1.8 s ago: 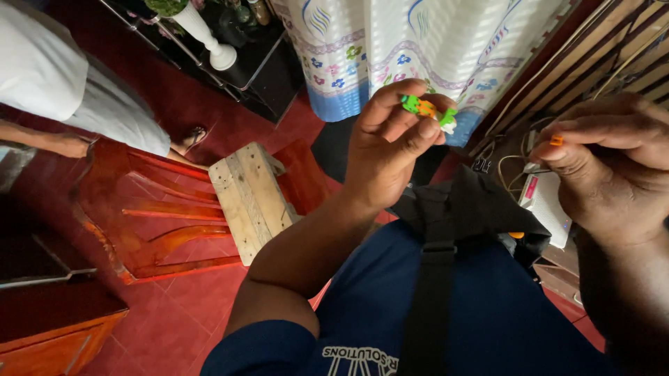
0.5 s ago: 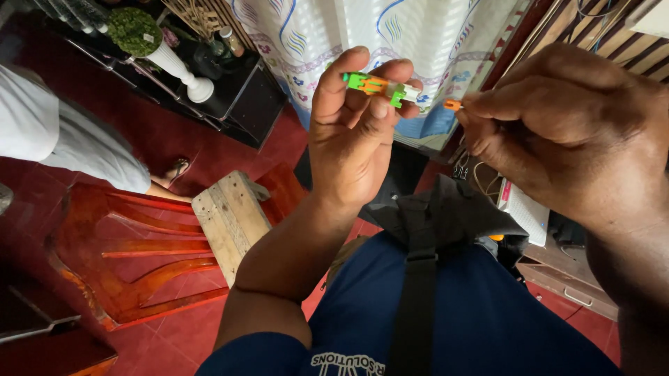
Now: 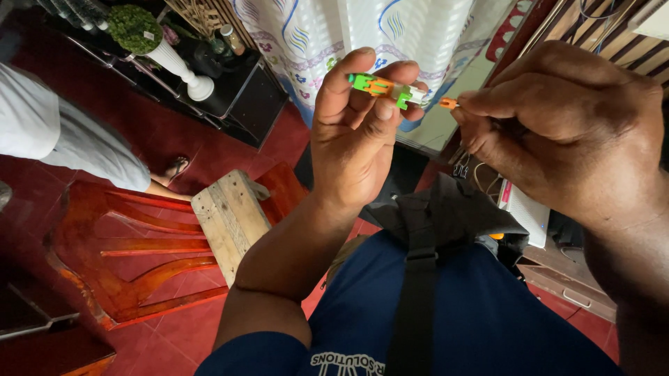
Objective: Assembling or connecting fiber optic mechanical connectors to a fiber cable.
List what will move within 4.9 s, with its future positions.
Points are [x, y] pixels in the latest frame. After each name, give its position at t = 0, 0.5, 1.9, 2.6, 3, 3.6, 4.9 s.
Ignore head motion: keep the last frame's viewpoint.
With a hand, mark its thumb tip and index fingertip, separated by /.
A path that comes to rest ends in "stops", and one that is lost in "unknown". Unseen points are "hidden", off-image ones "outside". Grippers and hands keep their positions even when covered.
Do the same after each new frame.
green and orange fiber optic connector: [386, 89] [404, 90] [378, 88] [412, 116] [403, 113] [414, 119] [387, 118]
fiber cable with small orange end clamp: [448, 102] [469, 117] [462, 129] [439, 146] [456, 139] [463, 139] [481, 144]
left hand: [386, 108]/[368, 74] [407, 122]/[417, 109] [373, 101]/[354, 51] [405, 129]/[401, 90] [390, 119]/[395, 90] [407, 126]/[407, 105] [377, 128]/[376, 96]
right hand: [450, 120]/[469, 97] [470, 136]/[491, 120] [459, 147]/[478, 137] [441, 157]/[451, 146] [458, 153]/[470, 147] [463, 153]/[477, 145] [478, 154]/[491, 146]

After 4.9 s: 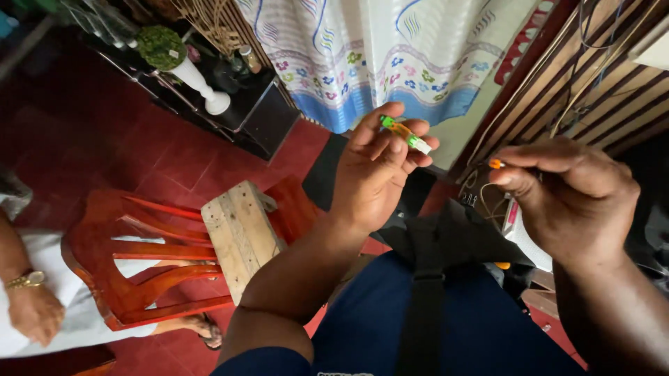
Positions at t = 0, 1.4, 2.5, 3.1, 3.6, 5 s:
green and orange fiber optic connector: [405, 134] [369, 139] [381, 141] [386, 140] [387, 143] [396, 136]
fiber cable with small orange end clamp: [495, 164] [427, 153] stops
left hand: [395, 143]/[395, 113] [362, 160]/[354, 126] [375, 160]/[364, 126] [382, 159]/[371, 126] [386, 159]/[376, 126] [382, 145]/[386, 115]
right hand: [492, 173]/[505, 166] [438, 167]/[447, 156] [439, 167]/[451, 153] [434, 163]/[453, 157] [441, 168]/[451, 162] [439, 166]/[458, 168]

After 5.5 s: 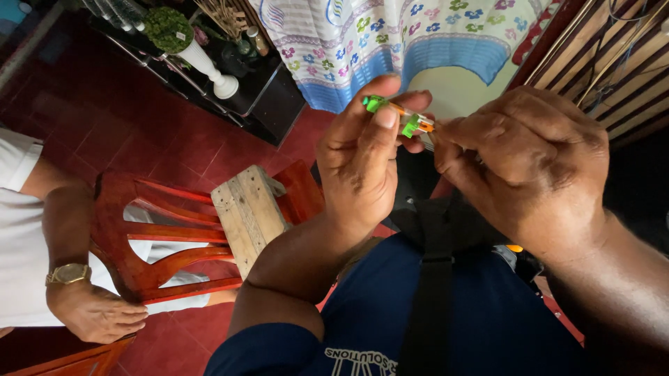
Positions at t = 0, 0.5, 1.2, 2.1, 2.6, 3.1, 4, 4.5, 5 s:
green and orange fiber optic connector: [399, 112] [401, 113] [404, 111] [403, 106] [406, 106] [383, 104] [384, 103] [391, 108] [395, 108]
fiber cable with small orange end clamp: [425, 125] [427, 125] [430, 122] [430, 115] [433, 116] [440, 123] [451, 128] [444, 124] [445, 124]
left hand: [383, 116]/[394, 92] [384, 116]/[395, 93] [394, 113]/[405, 93] [395, 110]/[404, 92] [401, 112]/[407, 93] [375, 118]/[385, 96] [370, 116]/[378, 93] [379, 119]/[390, 88] [382, 119]/[393, 88]
right hand: [442, 143]/[464, 146] [441, 140]/[460, 141] [437, 133]/[459, 129] [442, 124]/[457, 121] [442, 124]/[456, 122] [440, 131]/[460, 125] [451, 147]/[466, 131] stops

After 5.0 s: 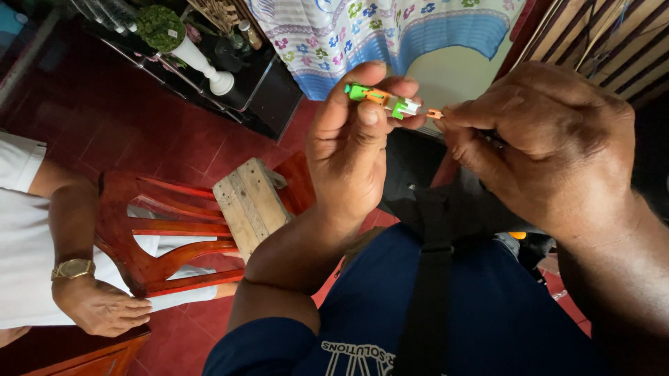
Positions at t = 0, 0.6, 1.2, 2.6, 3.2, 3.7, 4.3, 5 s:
green and orange fiber optic connector: [383, 99] [397, 101] [398, 101] [406, 106] [406, 107] [406, 111] stops
left hand: [369, 112]/[379, 78] [383, 113]/[393, 79] [387, 113]/[393, 77] [391, 119]/[400, 98] [394, 118]/[404, 94] [398, 121]/[408, 105] stops
right hand: [437, 134]/[456, 118] [445, 132]/[458, 118] [441, 132]/[463, 121] [437, 143]/[458, 132] [439, 147]/[457, 146] [442, 145]/[459, 141] [446, 134]/[460, 129] [450, 138]/[461, 136]

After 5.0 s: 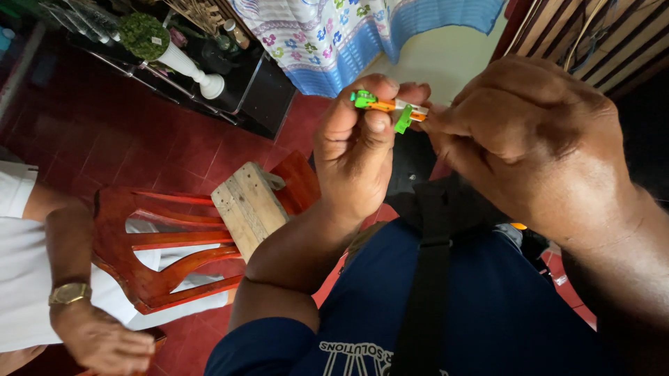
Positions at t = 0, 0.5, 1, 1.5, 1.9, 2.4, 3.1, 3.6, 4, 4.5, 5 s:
green and orange fiber optic connector: [389, 107] [377, 103] [381, 102] [335, 103] [399, 76] [398, 66] [400, 72] [383, 54] [438, 69] [436, 95] [479, 131]
fiber cable with small orange end clamp: [419, 116] [424, 119] [433, 116] [502, 95] [532, 93] [516, 105] [502, 106] [507, 108] [528, 97] [534, 107] [569, 131]
left hand: [378, 118]/[392, 101] [371, 118]/[377, 93] [371, 117]/[377, 88] [325, 102]/[333, 81] [491, 100]/[429, 71] [492, 85]/[418, 68] [491, 94]/[418, 74] [367, 49]/[393, 50] [436, 92]/[439, 50] [428, 103]/[449, 91] [478, 134]/[489, 131]
right hand: [432, 129]/[442, 127] [426, 146]/[450, 124] [435, 131]/[459, 119] [497, 120]/[512, 115] [529, 112]/[539, 105] [518, 130]/[527, 111] [507, 129]/[511, 111] [510, 129]/[517, 118] [537, 116]/[535, 106] [532, 126]/[540, 113] [564, 149]/[577, 141]

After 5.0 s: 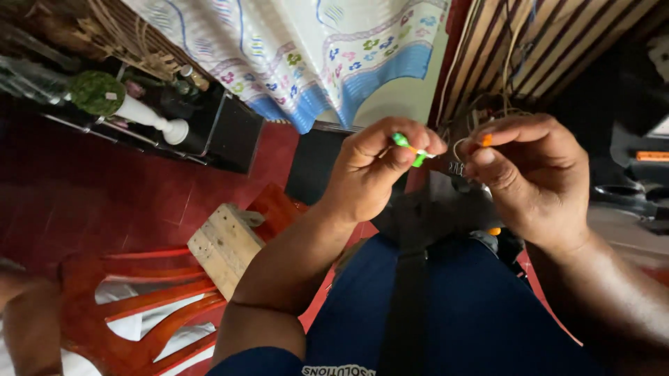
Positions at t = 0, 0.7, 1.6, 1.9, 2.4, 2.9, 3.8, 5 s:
green and orange fiber optic connector: [412, 149] [504, 176] [524, 180] [506, 180] [497, 183] [499, 172] [475, 152] [448, 132]
fiber cable with small orange end clamp: [486, 140] [611, 153] [586, 207] [566, 202] [552, 207] [546, 203] [546, 165] [509, 162]
left hand: [411, 153]/[421, 148] [501, 193]/[517, 169] [513, 181]/[518, 170] [490, 184]/[494, 168] [490, 193]/[495, 177] [499, 191]/[506, 164] [462, 147]/[470, 136] [431, 140]/[437, 118]
right hand: [486, 156]/[495, 148] [589, 164]/[597, 156] [519, 193]/[540, 185] [505, 202]/[523, 178] [495, 207]/[509, 177] [496, 192]/[514, 171] [550, 174]/[526, 166] [508, 173]/[527, 164]

